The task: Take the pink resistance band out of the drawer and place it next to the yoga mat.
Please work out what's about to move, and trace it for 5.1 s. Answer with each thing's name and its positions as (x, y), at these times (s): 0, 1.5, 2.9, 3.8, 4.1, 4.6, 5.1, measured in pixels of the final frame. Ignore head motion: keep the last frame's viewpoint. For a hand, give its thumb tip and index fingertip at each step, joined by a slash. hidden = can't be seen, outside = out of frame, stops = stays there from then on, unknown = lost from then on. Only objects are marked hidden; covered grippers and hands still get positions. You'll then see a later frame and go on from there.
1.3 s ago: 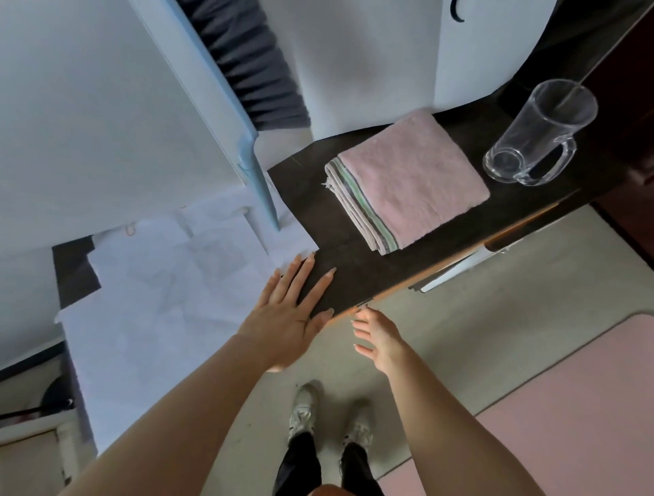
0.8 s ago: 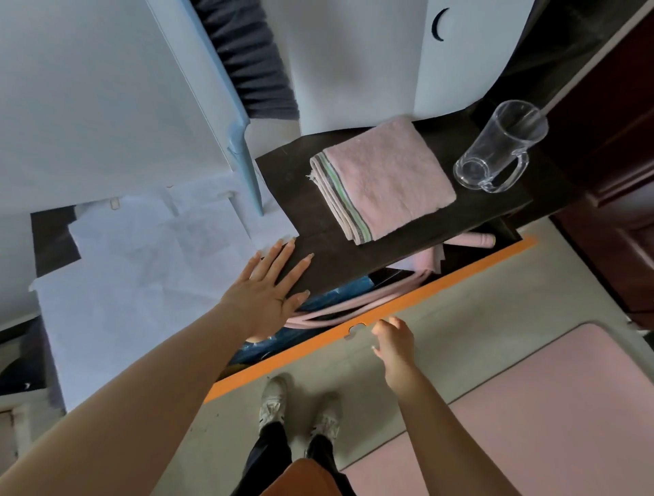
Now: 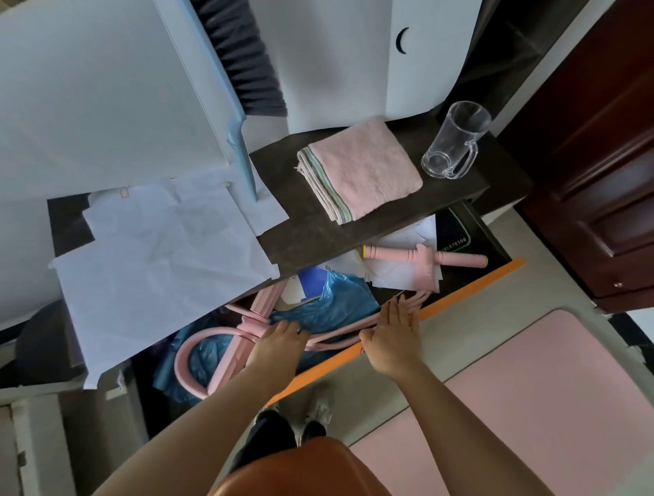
orange-fronted drawer: (332, 327) (332, 327) (332, 327) (316, 265) (374, 240) (374, 240) hidden
pink resistance band: (332, 333) (402, 252) (334, 286) (289, 247) (347, 259) (565, 397) outside
left hand: (289, 355)/(306, 330) (406, 291)/(397, 273) (318, 280)/(327, 269) (275, 242)/(279, 231) (346, 259)/(345, 253) (586, 376)/(587, 382) outside
right hand: (368, 323)/(388, 297) (478, 255)/(474, 259) (385, 315)/(390, 319) (335, 260)/(341, 263) (385, 291)/(382, 290) (610, 476)/(601, 473) outside

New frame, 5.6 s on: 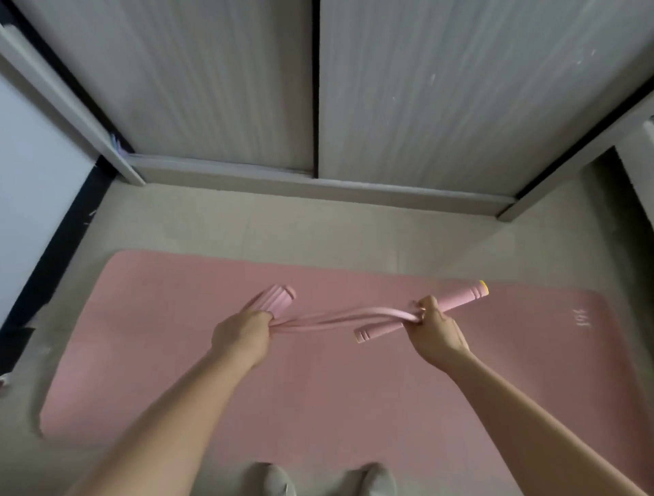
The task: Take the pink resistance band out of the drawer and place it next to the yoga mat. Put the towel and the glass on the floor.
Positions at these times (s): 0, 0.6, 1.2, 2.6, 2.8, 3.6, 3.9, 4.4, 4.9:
pink resistance band: (337, 319) (336, 272) (345, 262) (349, 266) stops
left hand: (264, 331)/(270, 324) (294, 262)/(297, 255) (313, 281)/(307, 265) (309, 279)/(288, 258) (312, 285)/(298, 265) (184, 388)/(164, 343) outside unknown
right hand: (409, 316)/(416, 310) (378, 278)/(380, 270) (383, 248)/(386, 239) (365, 292)/(384, 279) (361, 290)/(376, 275) (258, 358)/(262, 283) outside/(232, 442) unknown

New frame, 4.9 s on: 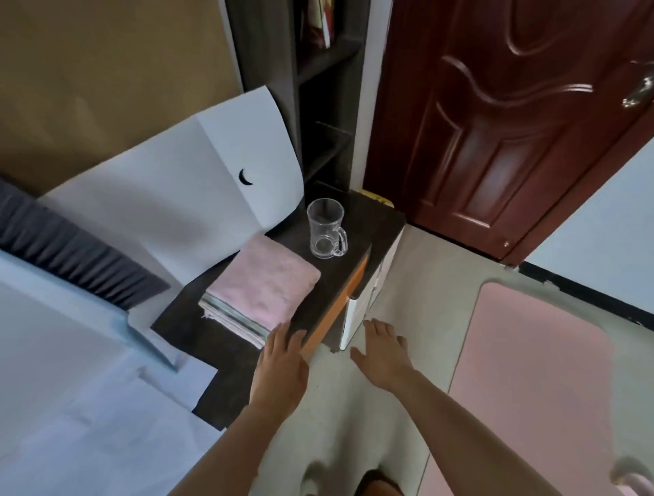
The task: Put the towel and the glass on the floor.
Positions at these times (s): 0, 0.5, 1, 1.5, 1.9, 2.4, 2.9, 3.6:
folded pink towel: (261, 289) (260, 280) (262, 280) (403, 208) (477, 202) (479, 216) (448, 259) (438, 272)
clear glass mug: (326, 228) (326, 228) (331, 226) (437, 198) (517, 208) (518, 232) (478, 271) (474, 277)
left hand: (305, 355)/(301, 326) (284, 320)/(274, 277) (281, 302)/(268, 280) (398, 203)/(385, 209) (472, 197)/(467, 194) (472, 215)/(475, 212) (441, 261)/(448, 254) (441, 286)/(432, 273)
right hand: (352, 344)/(365, 319) (332, 254)/(347, 233) (339, 237)/(337, 245) (442, 203)/(442, 211) (519, 217)/(517, 221) (517, 242)/(513, 246) (477, 277)/(474, 281) (468, 284)/(466, 288)

